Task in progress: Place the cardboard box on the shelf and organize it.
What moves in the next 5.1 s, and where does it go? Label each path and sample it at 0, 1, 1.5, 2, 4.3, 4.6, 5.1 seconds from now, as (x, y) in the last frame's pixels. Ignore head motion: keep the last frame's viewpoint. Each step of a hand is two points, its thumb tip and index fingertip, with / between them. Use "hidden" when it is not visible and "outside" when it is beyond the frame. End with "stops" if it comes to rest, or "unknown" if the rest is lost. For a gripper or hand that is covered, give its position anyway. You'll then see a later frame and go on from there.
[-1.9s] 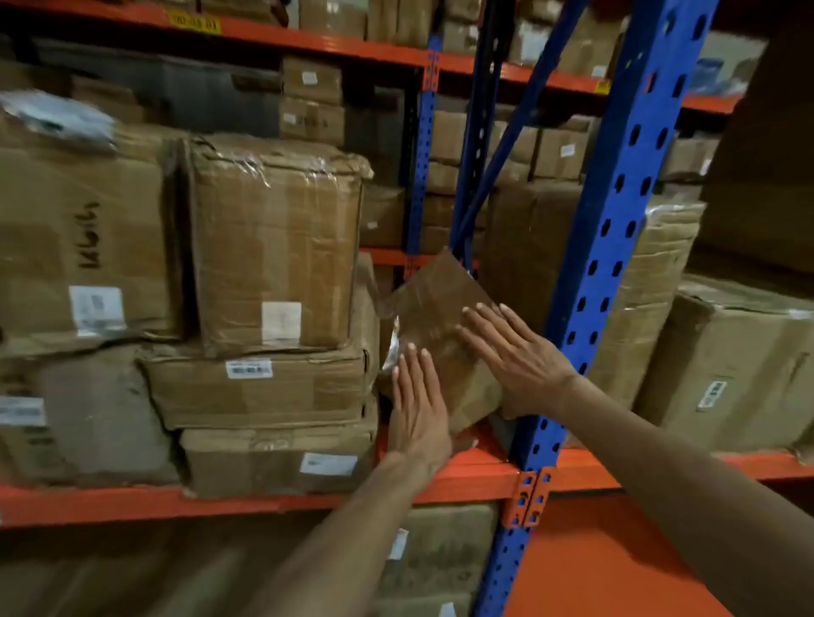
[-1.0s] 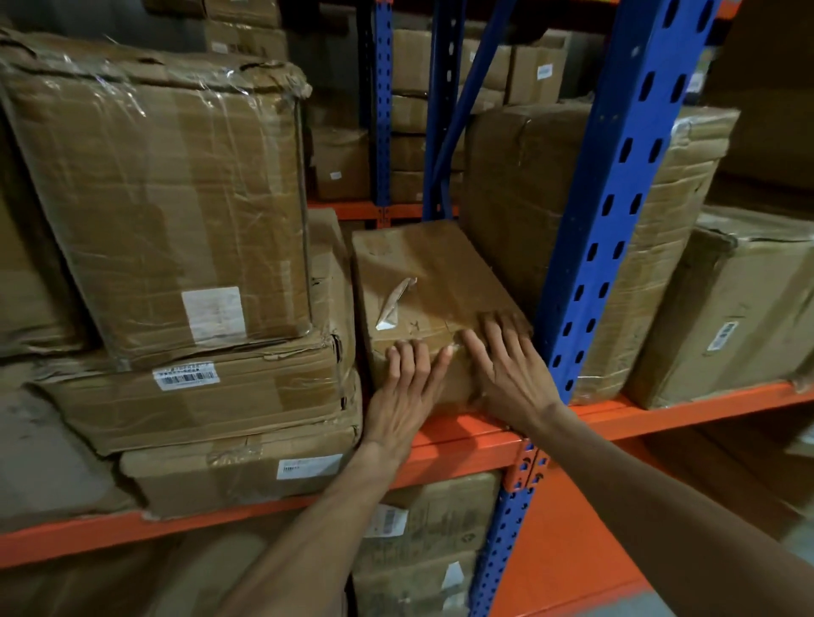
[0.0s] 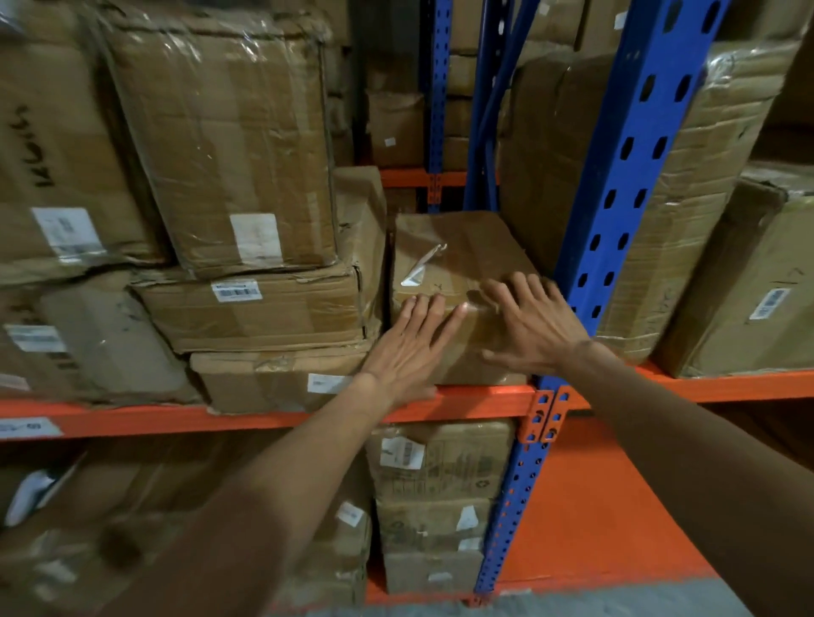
cardboard box with torn label on top: (455, 295) (459, 344) stops
glossy taped box with white label: (229, 146) (248, 174) (406, 156) (472, 229) (460, 242) stops
cardboard box marked 'lebih': (61, 153) (61, 153) (61, 153) (61, 153) (105, 87) outside (482, 104)
left hand: (437, 375)/(458, 297) (350, 238)/(163, 193) (390, 265)/(370, 105) (411, 321)/(445, 199) (149, 205)/outside (243, 121)/outside (428, 193)/outside
right hand: (474, 354)/(490, 286) (329, 117)/(121, 105) (473, 234)/(437, 63) (508, 318)/(515, 187) (186, 134)/outside (327, 81)/outside (518, 201)/outside

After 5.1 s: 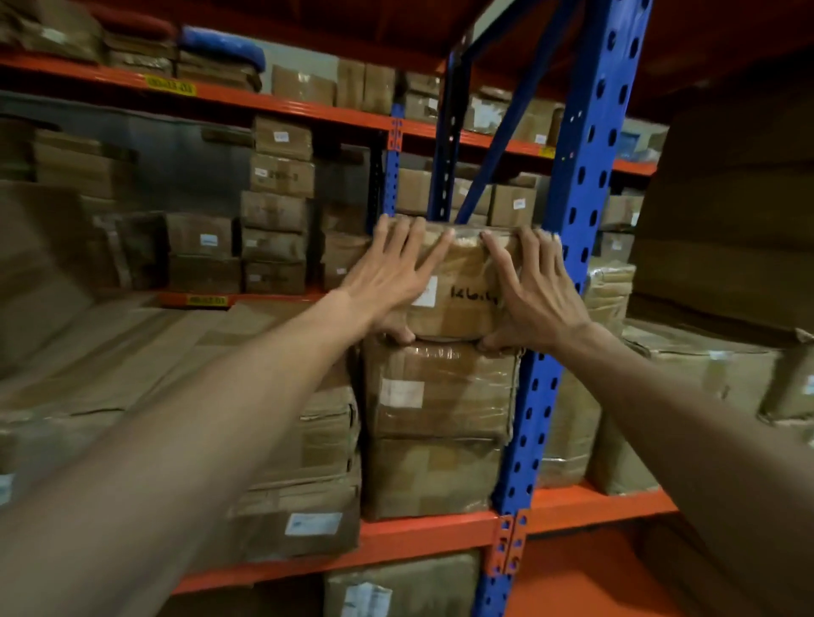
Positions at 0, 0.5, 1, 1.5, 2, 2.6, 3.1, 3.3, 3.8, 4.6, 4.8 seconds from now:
creased cardboard box: outside outside outside outside outside (7, 266) (268, 307) (315, 333) (311, 330) (329, 343) (329, 343)
left hand: (415, 347)/(445, 225) (419, 342)/(447, 226) (295, 342)/(270, 219) outside outside outside (195, 378)/(180, 248) (250, 410)/(259, 284) (250, 418)/(257, 288) outside outside
right hand: (482, 356)/(493, 234) (476, 353)/(490, 229) (359, 319)/(362, 215) (3, 271)/outside outside outside (254, 376)/(251, 249) (309, 415)/(328, 292) (305, 409)/(317, 288) outside outside

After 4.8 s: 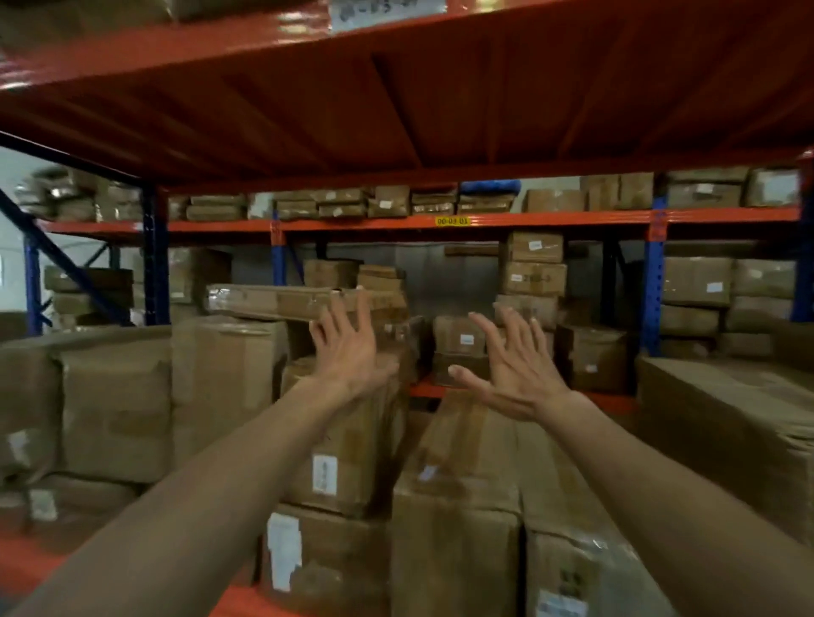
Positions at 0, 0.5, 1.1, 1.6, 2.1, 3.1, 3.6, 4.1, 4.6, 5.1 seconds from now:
flat box marked '6492': (299, 303) (323, 311) (310, 315) (361, 318) (622, 335) outside outside stops
left hand: (399, 357)/(355, 284) (362, 310)/(327, 272) (301, 286)/(267, 281) (335, 303)/(320, 294) (604, 320)/(584, 313) (804, 358)/(763, 370) (798, 362)/(748, 367) (506, 370)/(450, 348) (355, 477)/(258, 445) (377, 476)/(273, 449)
right hand: (454, 365)/(474, 312) (387, 310)/(404, 286) (352, 294)/(356, 292) (399, 313)/(412, 298) (697, 332)/(715, 313) outside outside (648, 343)/(662, 330) (379, 429)/(317, 375) (373, 413)/(278, 413)

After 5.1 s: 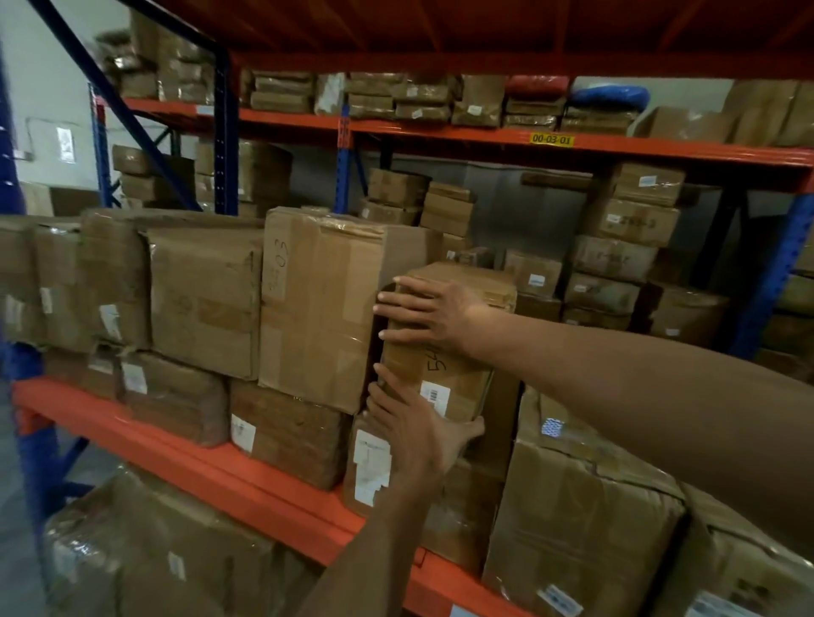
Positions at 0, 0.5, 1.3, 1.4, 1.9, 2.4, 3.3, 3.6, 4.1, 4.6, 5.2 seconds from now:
cardboard box marked '5HR': (439, 356) (492, 318) outside outside outside outside (691, 403) stops
cardboard box marked '3503': (328, 309) (328, 309) (328, 309) (328, 309) (328, 309) (328, 309) (328, 309) (311, 300) (385, 313) (429, 343) (395, 353)
left hand: (487, 416)/(373, 367) (527, 388)/(449, 287) outside outside outside outside (370, 330)/(266, 269) (382, 341)/(290, 274) (370, 327)/(317, 285) (392, 341)/(359, 287) (369, 346)/(351, 279)
right hand: (489, 347)/(380, 329) (572, 335)/(472, 254) outside outside outside outside (330, 295)/(330, 219) (317, 274)/(328, 210) (421, 303)/(481, 254) (483, 351)/(540, 333) (435, 380)/(511, 327)

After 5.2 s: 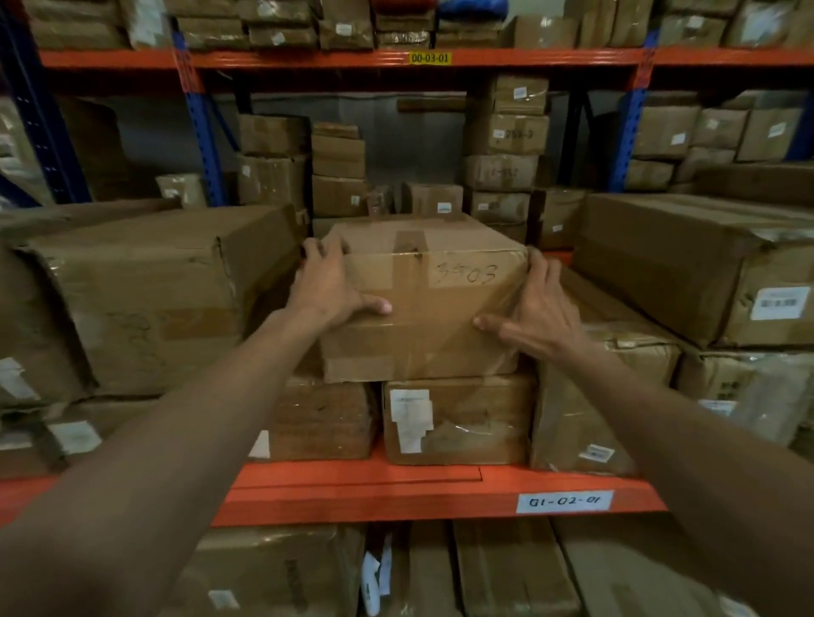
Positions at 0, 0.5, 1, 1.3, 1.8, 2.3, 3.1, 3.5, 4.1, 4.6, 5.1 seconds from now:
cardboard box marked '3503': (420, 305) (441, 311) (438, 302) (431, 298) stops
cardboard box marked '1028': (153, 303) (153, 303) (153, 303) (153, 303) (153, 303) (164, 299) (192, 276) (208, 288) (233, 303) (238, 299) (184, 292)
brown-taped box with crumpled label: (28, 324) (28, 324) (28, 324) (28, 324) (28, 324) (28, 324) (28, 324) (28, 324) (28, 324) (28, 324) (13, 304)
left hand: (394, 306)/(342, 242) (408, 296)/(380, 251) (407, 294)/(381, 248) (376, 310)/(285, 227) (149, 359)/(37, 329) (201, 344)/(86, 318) (130, 248)/(129, 256) (152, 215)/(138, 214) (201, 312)/(210, 220) (220, 313)/(190, 218) (50, 344)/outside
right hand: (469, 318)/(520, 249) (509, 263)/(537, 242) (522, 252)/(526, 250) (445, 258)/(458, 226) (212, 309)/(85, 240) (221, 329)/(126, 240) (234, 326)/(234, 206) (245, 342)/(295, 232) (297, 325)/(272, 220) (301, 324)/(283, 222) (53, 289)/outside

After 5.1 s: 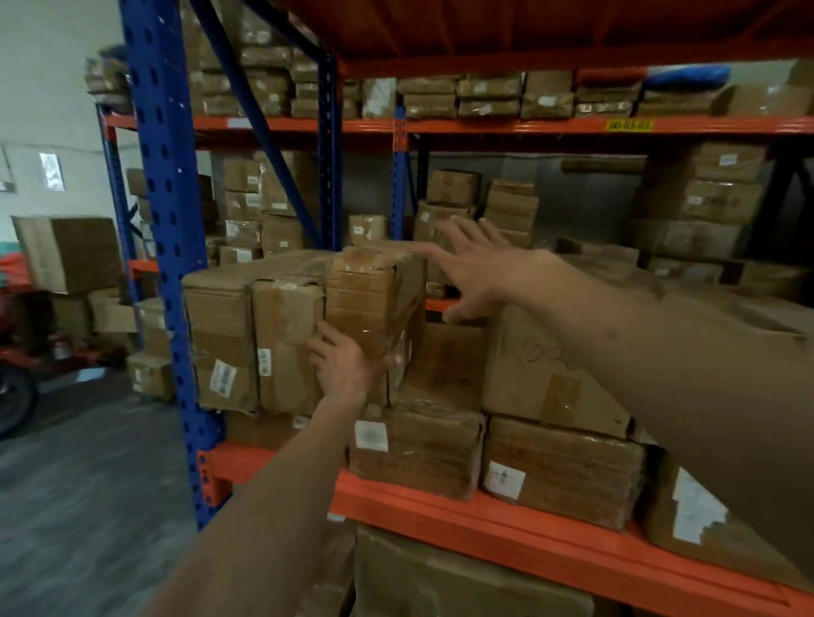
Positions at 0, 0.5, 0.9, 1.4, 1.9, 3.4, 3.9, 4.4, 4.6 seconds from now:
brown-taped box with crumpled label: (371, 318) (364, 317) (386, 317) (367, 324) (390, 371) stops
narrow taped box with small barcode label: (289, 343) (289, 343) (289, 343) (289, 343) (295, 329) (281, 339) (322, 235) (404, 310) (405, 301)
left hand: (399, 355)/(314, 322) (403, 378)/(333, 324) (394, 395)/(387, 301) (358, 382)/(384, 310) (331, 341)/(256, 318) (306, 424)/(216, 340) (316, 331)/(274, 192) (343, 372)/(384, 284) (371, 358)/(396, 276)
right hand: (444, 316)/(410, 237) (392, 305)/(333, 256) (435, 364)/(434, 285) (411, 389)/(440, 329) (367, 337)/(362, 284) unknown

